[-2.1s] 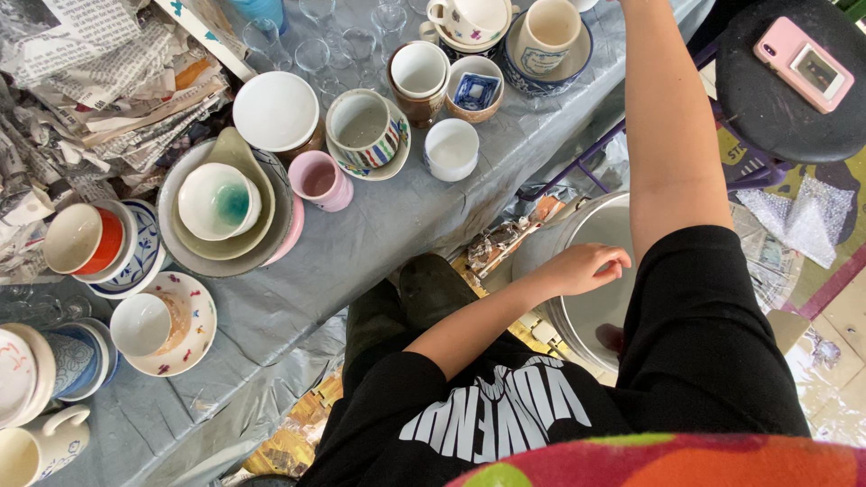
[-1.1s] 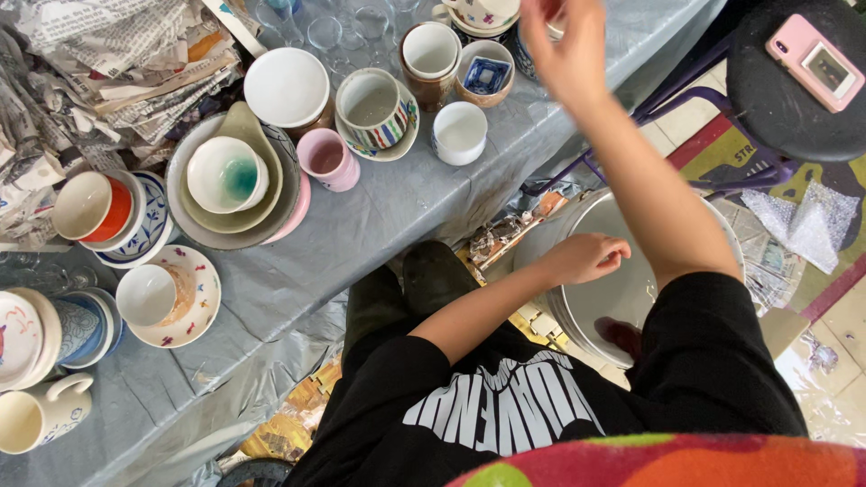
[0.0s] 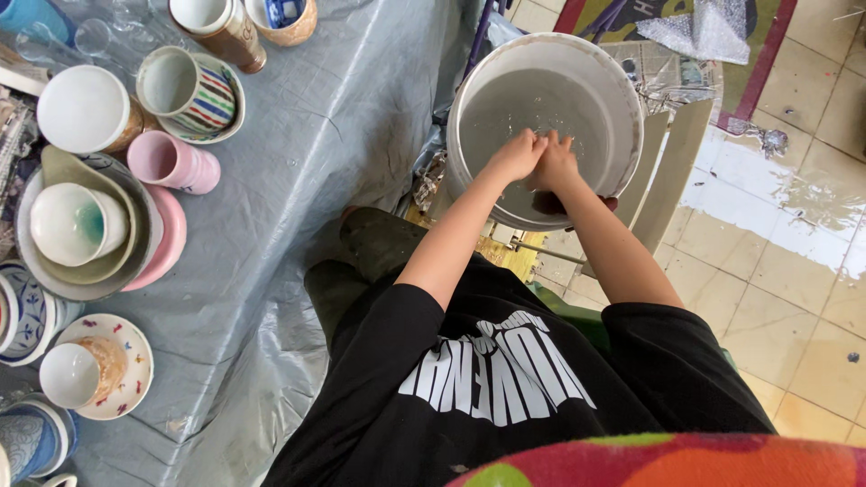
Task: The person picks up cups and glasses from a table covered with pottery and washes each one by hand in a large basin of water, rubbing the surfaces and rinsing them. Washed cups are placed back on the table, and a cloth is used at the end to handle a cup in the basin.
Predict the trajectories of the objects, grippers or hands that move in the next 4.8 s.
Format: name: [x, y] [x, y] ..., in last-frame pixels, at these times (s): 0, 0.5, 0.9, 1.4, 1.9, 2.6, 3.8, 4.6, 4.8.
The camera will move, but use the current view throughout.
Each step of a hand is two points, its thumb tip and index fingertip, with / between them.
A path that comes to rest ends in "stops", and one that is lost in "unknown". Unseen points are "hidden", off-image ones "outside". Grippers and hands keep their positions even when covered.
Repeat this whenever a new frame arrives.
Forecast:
small blue-and-white ceramic cup: hidden hidden [526, 147] [520, 139] [532, 149] [546, 167] [547, 140] [570, 115] [557, 122]
dark red cloth: [555, 204] [555, 204] [555, 204] [555, 204] [554, 210] [574, 220] [568, 212] stops
left hand: [544, 131]/[529, 132] [518, 120]/[510, 138] [531, 136]/[518, 150] [543, 136]/[497, 126] [523, 175]/[535, 127] [526, 190]/[556, 150] [542, 169]/[551, 117] [524, 113]/[529, 117] [528, 101]/[545, 116]
right hand: [526, 188]/[528, 137] [492, 187]/[498, 132] [504, 166]/[514, 143] [497, 151]/[528, 131] [542, 208]/[542, 188] [543, 183]/[537, 180] [561, 165]/[561, 155] [560, 131]/[564, 88] [550, 148]/[548, 100]

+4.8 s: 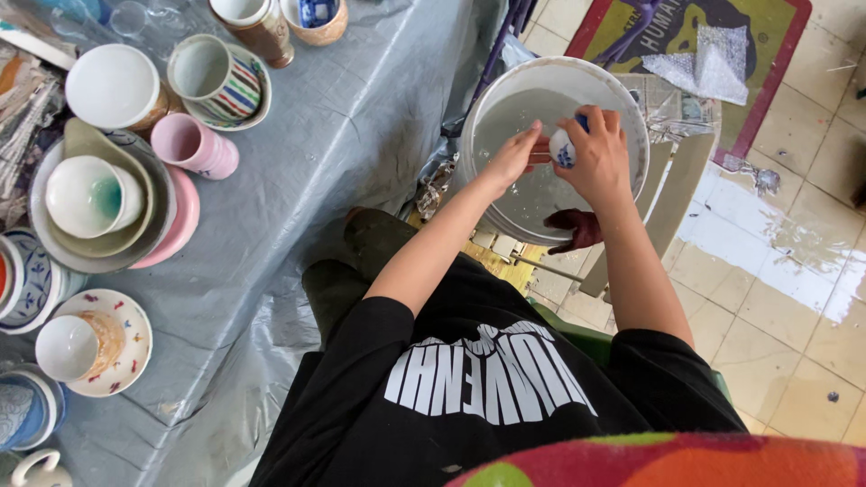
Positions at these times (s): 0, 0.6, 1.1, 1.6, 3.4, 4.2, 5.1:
small blue-and-white ceramic cup: [567, 143] [475, 105] outside outside outside hidden hidden
small clear stemmed glass: hidden hidden hidden outside outside [432, 126] [519, 166]
left hand: [539, 121]/[554, 137] [475, 104]/[475, 103] [259, 63]/[264, 57] [108, 99]/[113, 95] outside [420, 141]/[423, 125] [520, 156]/[497, 138]
right hand: [557, 167]/[560, 122] [461, 143]/[479, 67] outside outside [186, 26]/[171, 2] [455, 118]/[451, 100] [505, 179]/[501, 156]

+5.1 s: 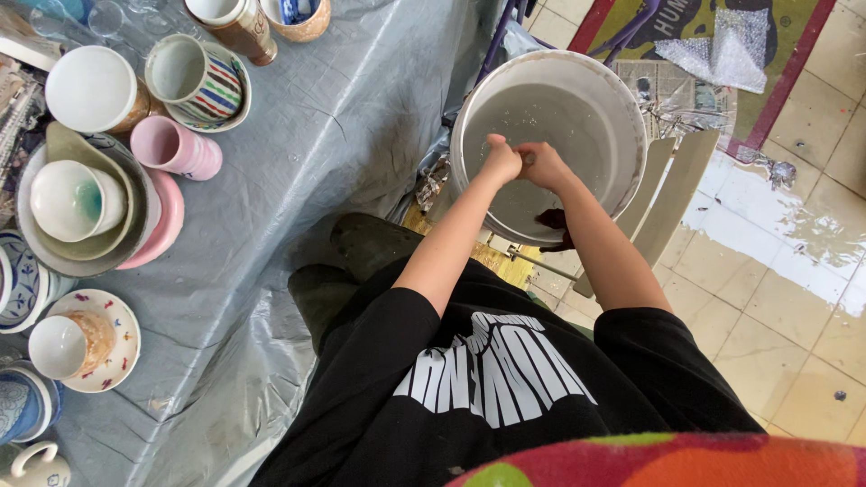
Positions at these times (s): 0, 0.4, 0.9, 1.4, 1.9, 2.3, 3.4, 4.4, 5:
small clear stemmed glass: [522, 160] [516, 154] [519, 182] [528, 178] [537, 174] [545, 169] [542, 162] [540, 159] [601, 111]
dark red cloth: [556, 226] [556, 226] [556, 226] [565, 234] [575, 223] [578, 219] [582, 211] stops
left hand: [524, 148]/[501, 129] [514, 142]/[497, 126] [525, 159]/[525, 170] [496, 190]/[492, 156] [532, 188]/[546, 158] [536, 172]/[550, 160] [552, 151]/[553, 172] [536, 170]/[538, 153] [485, 118]/[492, 104]
right hand: [508, 173]/[504, 149] [505, 161]/[504, 146] [506, 149]/[512, 161] [534, 223]/[534, 199] [552, 188]/[547, 174] [559, 187]/[546, 174] [547, 147]/[544, 145] [566, 173]/[574, 152] [584, 98]/[584, 84]

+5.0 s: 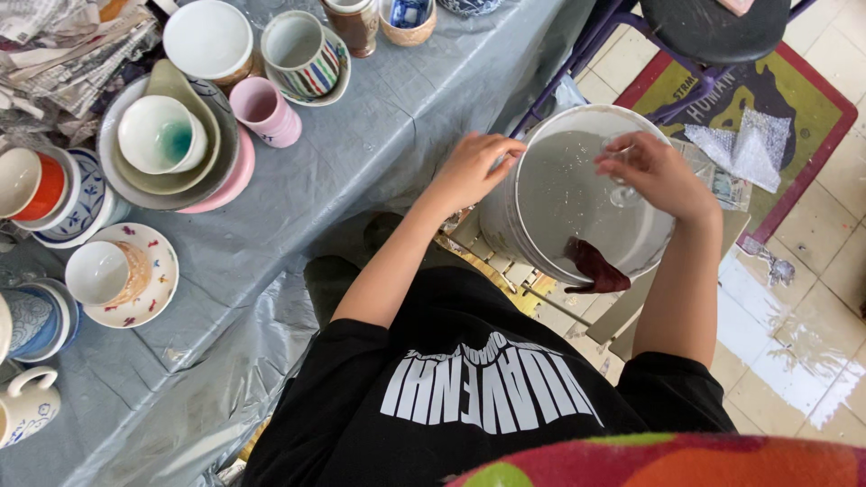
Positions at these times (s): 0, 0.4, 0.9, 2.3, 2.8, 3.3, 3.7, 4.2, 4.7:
small clear stemmed glass: [620, 183] outside outside hidden hidden outside hidden hidden hidden
tall ribbed clear glass: hidden hidden hidden hidden hidden outside [436, 74] [596, 163] [553, 202]
left hand: [510, 163]/[520, 152] [401, 132]/[408, 114] [384, 170]/[389, 150] unknown
right hand: [606, 167]/[608, 153] outside outside [98, 24]/outside [112, 42]/outside [107, 82]/outside [405, 143]/[421, 52] [586, 197]/[613, 151] [547, 231]/[544, 179]

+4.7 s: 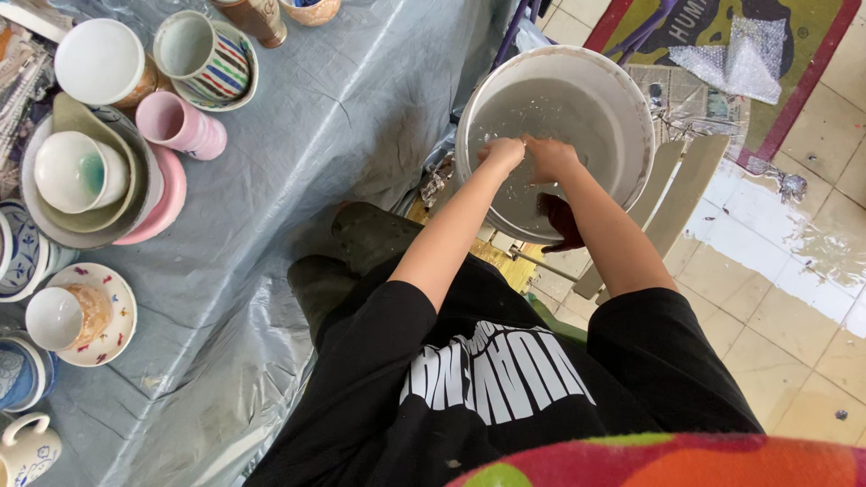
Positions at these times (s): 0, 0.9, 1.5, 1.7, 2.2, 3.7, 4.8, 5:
tall ribbed clear glass: [530, 157] [527, 144] [525, 179] [527, 176] [531, 162] [520, 142] [521, 165] [535, 162]
left hand: [520, 136]/[507, 138] [507, 114]/[492, 127] [554, 149]/[522, 166] [536, 188]/[503, 177] [530, 191]/[508, 137] [515, 146]/[541, 121] [521, 173]/[561, 146] [530, 170]/[571, 149]
right hand: [529, 188]/[517, 135] [521, 166]/[543, 127] [527, 153]/[521, 148] [534, 149]/[526, 158] [537, 125]/[555, 137] [563, 206]/[566, 192] [553, 184]/[538, 166] [555, 173]/[544, 155]

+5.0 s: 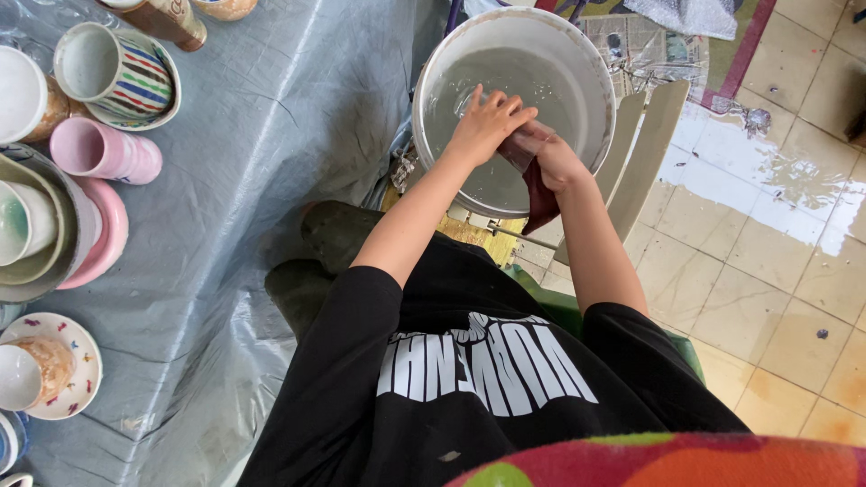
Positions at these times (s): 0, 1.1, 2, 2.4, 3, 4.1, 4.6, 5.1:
tall ribbed clear glass: [498, 129] [496, 64] [511, 29] [508, 11] outside hidden outside outside
dark red cloth: [534, 176] [517, 178] [517, 178] [517, 178] [517, 178] hidden hidden hidden
left hand: [494, 137]/[532, 110] [492, 76]/[519, 59] [525, 37]/[544, 16] [478, 23]/[521, 8] [480, 44]/outside [79, 169]/[57, 151] [50, 260]/[26, 248] outside
right hand: [518, 136]/[505, 120] [530, 135]/[566, 82] [573, 82]/[559, 69] [565, 88]/[551, 84] outside unknown

